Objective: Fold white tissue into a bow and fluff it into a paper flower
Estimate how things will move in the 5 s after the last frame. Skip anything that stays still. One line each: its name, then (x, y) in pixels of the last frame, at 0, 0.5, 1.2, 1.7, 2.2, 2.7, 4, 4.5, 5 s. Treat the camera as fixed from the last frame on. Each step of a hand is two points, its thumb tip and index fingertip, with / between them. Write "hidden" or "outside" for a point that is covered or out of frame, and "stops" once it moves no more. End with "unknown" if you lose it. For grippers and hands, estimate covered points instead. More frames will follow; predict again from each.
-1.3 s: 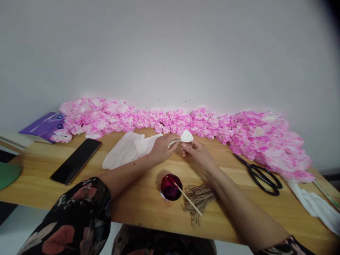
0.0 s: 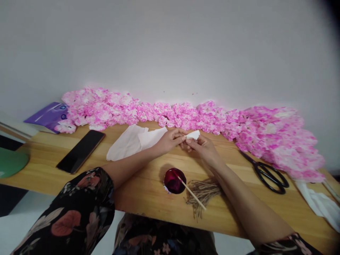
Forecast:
pleated white tissue bow: (190, 137) (184, 132) (186, 136) (186, 135) (187, 136) (186, 137) (195, 136) (188, 139) (184, 146)
left hand: (189, 138)/(188, 135) (185, 133)/(183, 138) (186, 137)/(184, 140) (186, 137)/(184, 140) (188, 138)/(186, 140) (189, 137)/(187, 140) (189, 133)/(185, 132) (186, 135)/(185, 135) (182, 144)/(192, 139)
right hand: (186, 140)/(186, 142) (194, 136)/(191, 137) (190, 140)/(187, 141) (190, 140)/(187, 143) (189, 141)/(186, 140) (189, 139)/(187, 142) (194, 135)/(196, 137) (190, 137)/(191, 140) (186, 143)/(185, 145)

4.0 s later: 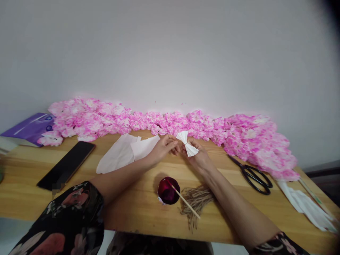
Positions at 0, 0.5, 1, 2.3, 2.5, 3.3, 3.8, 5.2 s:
pleated white tissue bow: (186, 144) (180, 147) (177, 154) stops
left hand: (180, 141)/(177, 141) (178, 143)/(177, 143) (175, 152)/(184, 146) (175, 149)/(177, 151) (174, 150)/(176, 152) (174, 150)/(174, 154) (174, 150)/(173, 154) (177, 151)/(176, 152)
right hand: (185, 143)/(188, 145) (181, 144)/(183, 148) (179, 151)/(178, 153) (179, 150)/(176, 150) (178, 151)/(176, 150) (179, 150)/(178, 153) (179, 150)/(179, 153) (181, 148)/(181, 153)

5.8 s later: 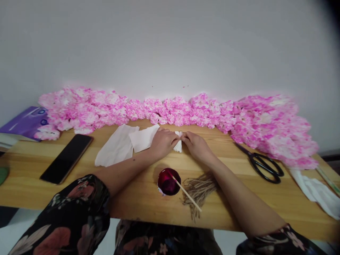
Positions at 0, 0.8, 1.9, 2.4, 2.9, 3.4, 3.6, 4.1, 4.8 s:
pleated white tissue bow: (178, 142) (178, 141) (178, 144) (179, 142) (179, 141) (178, 140) (179, 140) (178, 134) (179, 142)
right hand: (182, 136)/(183, 142) (182, 136)/(182, 141) (181, 137)/(181, 141) (182, 139)/(181, 142) (183, 140)/(182, 141) (183, 139)/(181, 140) (183, 138)/(181, 140) (180, 138)/(180, 138) (182, 138)/(178, 137)

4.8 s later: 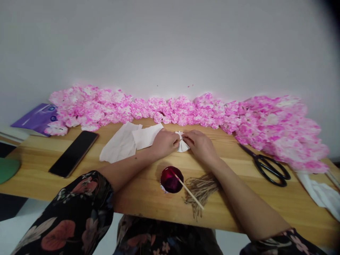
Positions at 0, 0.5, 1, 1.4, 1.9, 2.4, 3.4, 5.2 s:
pleated white tissue bow: (182, 142) (181, 142) (181, 142) (181, 142) (181, 135) (182, 133) (182, 135) (189, 136)
left hand: (177, 141)/(176, 144) (177, 142)/(176, 144) (177, 141)/(177, 145) (178, 141)/(177, 144) (178, 138)/(177, 141) (180, 138)/(179, 141) (180, 137)/(177, 141) (187, 132)/(184, 133)
right hand: (185, 138)/(181, 137) (185, 139)/(183, 140) (184, 139)/(185, 140) (185, 138)/(184, 139) (184, 136)/(184, 133) (184, 137)/(187, 130) (187, 135)/(184, 135) (189, 134)/(186, 138)

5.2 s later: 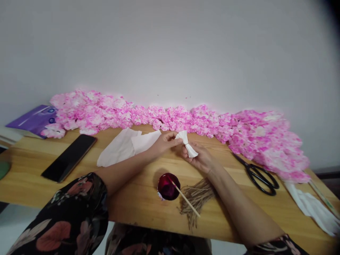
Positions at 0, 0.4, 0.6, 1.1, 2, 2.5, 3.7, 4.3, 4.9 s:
pleated white tissue bow: (186, 144) (179, 142) (180, 142) (184, 140) (183, 140) (180, 144) (177, 142) (178, 144) (180, 144)
left hand: (185, 140)/(182, 141) (179, 137)/(173, 139) (180, 138)/(177, 135) (183, 144)/(178, 140) (179, 140)/(177, 138) (181, 143)/(177, 143) (178, 142)/(178, 136) (173, 144)/(175, 144) (174, 139)/(176, 138)
right hand: (186, 142)/(183, 145) (182, 142)/(179, 143) (181, 146)/(181, 145) (182, 144)/(183, 141) (183, 145)/(182, 140) (182, 143)/(181, 139) (184, 145)/(177, 136) (185, 144)/(180, 141) (197, 137)/(190, 134)

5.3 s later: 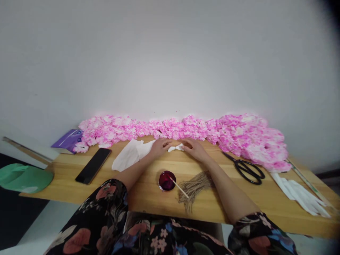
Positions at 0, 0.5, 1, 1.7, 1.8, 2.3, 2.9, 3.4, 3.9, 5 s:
right hand: (182, 146)/(179, 141) (182, 147)/(180, 146) (180, 149)/(177, 142) (184, 140)/(180, 137) (188, 137)/(183, 134) (178, 146)/(177, 146) (178, 146)/(176, 147) (174, 149)/(176, 143) (177, 146)/(176, 147) (179, 145)/(180, 147)

